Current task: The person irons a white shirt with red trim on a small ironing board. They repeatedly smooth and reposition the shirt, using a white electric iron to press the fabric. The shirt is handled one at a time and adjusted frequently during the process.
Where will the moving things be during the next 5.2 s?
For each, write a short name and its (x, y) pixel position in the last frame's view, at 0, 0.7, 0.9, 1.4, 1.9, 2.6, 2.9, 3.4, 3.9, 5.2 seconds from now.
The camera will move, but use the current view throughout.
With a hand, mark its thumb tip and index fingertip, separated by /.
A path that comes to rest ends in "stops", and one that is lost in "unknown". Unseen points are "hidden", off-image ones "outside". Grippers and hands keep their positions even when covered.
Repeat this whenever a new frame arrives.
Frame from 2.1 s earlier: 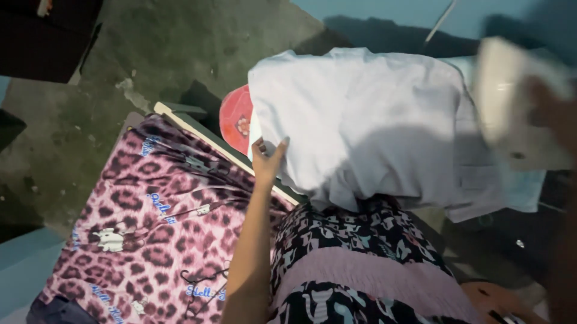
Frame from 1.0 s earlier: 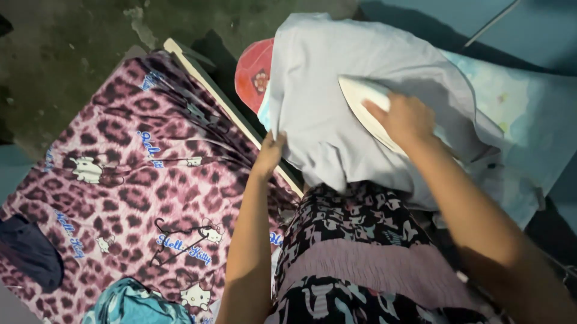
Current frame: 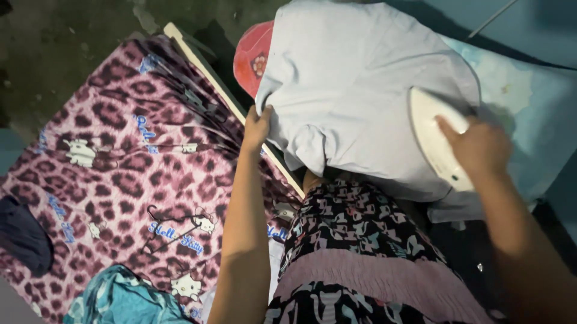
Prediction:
white shirt: (365, 103) (374, 128) (379, 130) (389, 137) (394, 129) (403, 139) (400, 142) (398, 153) (392, 151) (393, 127)
white electric iron: (444, 141) (462, 162) (459, 160) (468, 109) (499, 133) (498, 183) (496, 203) (569, 170) outside outside
left hand: (268, 105)/(266, 105) (397, 57)/(394, 30) (408, 33)/(395, 27) (388, 8)/(384, 8) (390, 25)/(379, 18) (423, 47)/(427, 28) (423, 55)/(417, 40) (333, 44)/(330, 52) (328, 38)/(321, 49) (300, 3)/(293, 1)
right hand: (430, 126)/(455, 139) (452, 149)/(469, 163) (442, 152)/(462, 160) (450, 84)/(465, 103) (484, 115)/(500, 125) (480, 165)/(493, 176) (497, 193)/(501, 208) outside/(571, 173) (562, 141)/outside (509, 116)/(521, 108)

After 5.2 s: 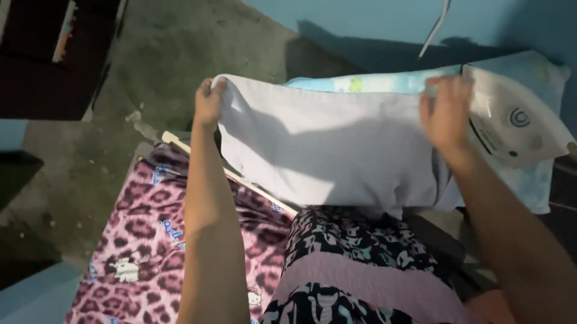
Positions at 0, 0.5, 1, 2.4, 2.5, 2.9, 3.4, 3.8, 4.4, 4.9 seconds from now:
white shirt: (335, 146) (344, 146) (347, 140) (340, 154) (339, 137) (340, 146) (352, 151) (363, 156) stops
white electric iron: (514, 117) (507, 112) hidden (337, 150) (349, 168) (355, 116) (433, 124) (552, 128) outside outside
left hand: (220, 80)/(217, 80) (223, 99)/(211, 92) (280, 180)/(269, 179) (274, 177)/(266, 181) (274, 178)/(266, 181) (277, 179)/(268, 182) (278, 141)/(269, 133) (301, 107)/(300, 89) (270, 106)/(265, 107) (350, 115)/(343, 86)
right hand: (421, 103)/(426, 93) (524, 108)/(549, 98) unknown

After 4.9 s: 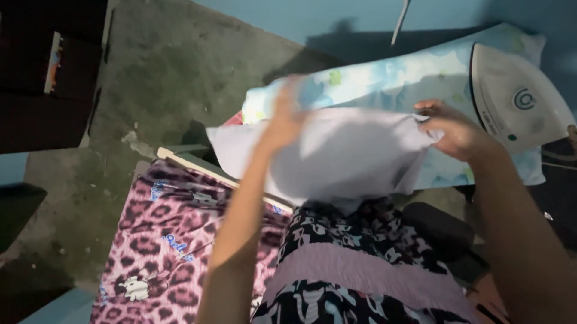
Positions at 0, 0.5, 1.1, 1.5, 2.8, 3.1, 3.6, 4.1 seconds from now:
white shirt: (329, 155) (346, 165) (339, 154) (332, 137) (336, 140) (326, 137) (298, 131) (281, 141)
left hand: (305, 114)/(293, 87) (368, 138)/(362, 138) (217, 148)/(224, 144) (250, 88)/(246, 88) (397, 30)/(390, 36) (374, 23)/(368, 32) (303, 12)/(301, 22) (232, 40)/(232, 42)
right hand: (423, 137)/(415, 120) (444, 120)/(442, 118) (471, 97)/(470, 96) (419, 51)/(429, 44) (392, 158)/(416, 146) (370, 154)/(383, 148) (359, 148)/(349, 151) (353, 176)/(357, 172)

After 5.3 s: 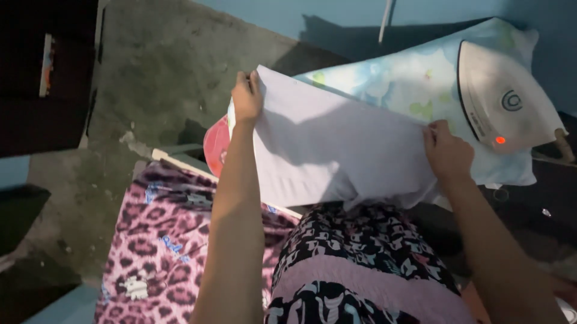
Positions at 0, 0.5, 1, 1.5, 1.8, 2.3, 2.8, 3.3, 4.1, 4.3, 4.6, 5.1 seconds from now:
white shirt: (341, 148) (357, 153) (358, 144) (333, 135) (317, 132) (318, 139) (325, 144) (307, 132) (312, 142) (310, 142) (313, 144) (305, 132)
white electric iron: (505, 99) (510, 103) (445, 120) (381, 137) (370, 145) (326, 137) (290, 132) (345, 151) (262, 116) (263, 121) (266, 128) (320, 143)
left hand: (256, 73)/(253, 80) (278, 80)/(271, 83) (284, 135)/(259, 123) (269, 161)/(263, 165) (248, 157)/(251, 159) (247, 153)/(249, 155) (241, 155)/(251, 154) (244, 155)/(250, 150) (243, 169)/(246, 171) (243, 174)/(247, 178) (242, 171)/(247, 177) (241, 170)/(247, 173)
right hand: (423, 131)/(434, 130) (529, 100)/(556, 89) unknown

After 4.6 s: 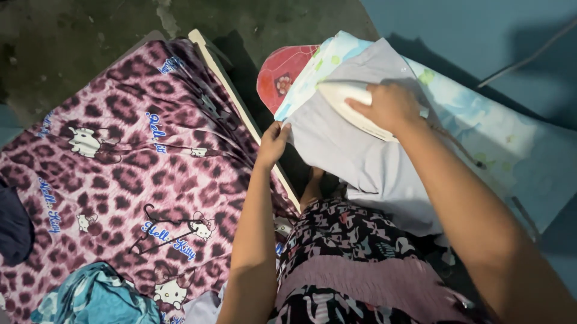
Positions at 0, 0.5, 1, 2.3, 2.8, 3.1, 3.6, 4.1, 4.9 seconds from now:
white shirt: (365, 144) (363, 128) (363, 140) (364, 152) (379, 146) (400, 165) (407, 174) (378, 184) (366, 193)
white electric iron: (365, 108) (406, 156) (398, 128) (365, 124) (484, 194) (555, 215) outside stops
left hand: (288, 125)/(287, 133) (286, 123)/(287, 128) (288, 120)/(290, 125) (286, 127)/(290, 131) (294, 125)/(291, 128) (352, 92)/(350, 74) (388, 88)/(384, 81) (336, 126)/(337, 122) (258, 61)/(253, 51)
right hand: (348, 103)/(370, 96) (387, 152)/(409, 152) (376, 120)/(396, 122) (346, 114)/(370, 112) (486, 175)/(488, 187) (560, 203)/(551, 227) (496, 220)/(511, 217) (417, 240)/(448, 225) (449, 246)/(439, 235)

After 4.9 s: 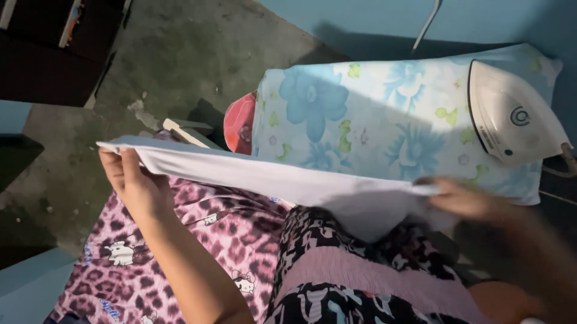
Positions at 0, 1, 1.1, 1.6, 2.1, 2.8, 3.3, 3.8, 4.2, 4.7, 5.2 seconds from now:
white shirt: (311, 187) (353, 136) (354, 137) (364, 134) (341, 122) (331, 130) (328, 125) (334, 122) (356, 130) (381, 132) (346, 141)
white electric iron: (512, 115) (512, 115) (512, 115) (516, 115) (463, 93) (352, 130) (345, 116) (346, 130) (490, 102) (543, 115) (560, 100)
left hand: (130, 142)/(124, 136) (343, 194)/(352, 186) (342, 193)/(352, 187) (336, 191)/(341, 183) (317, 177)/(318, 180) (317, 175)/(317, 178) (316, 175)/(317, 179) (318, 181)/(319, 183) (295, 178)/(294, 171) (425, 83)/(429, 54) (418, 170)/(403, 161)
right hand: (427, 197)/(417, 190) (440, 178)/(460, 177) (443, 180)/(460, 179) (528, 109)/(554, 113) (438, 106)/(473, 107) (339, 133)/(360, 121) (330, 109)/(356, 100) (329, 140)/(350, 127) (487, 94)/(508, 103) (555, 92)/outside (435, 131)/(424, 129)

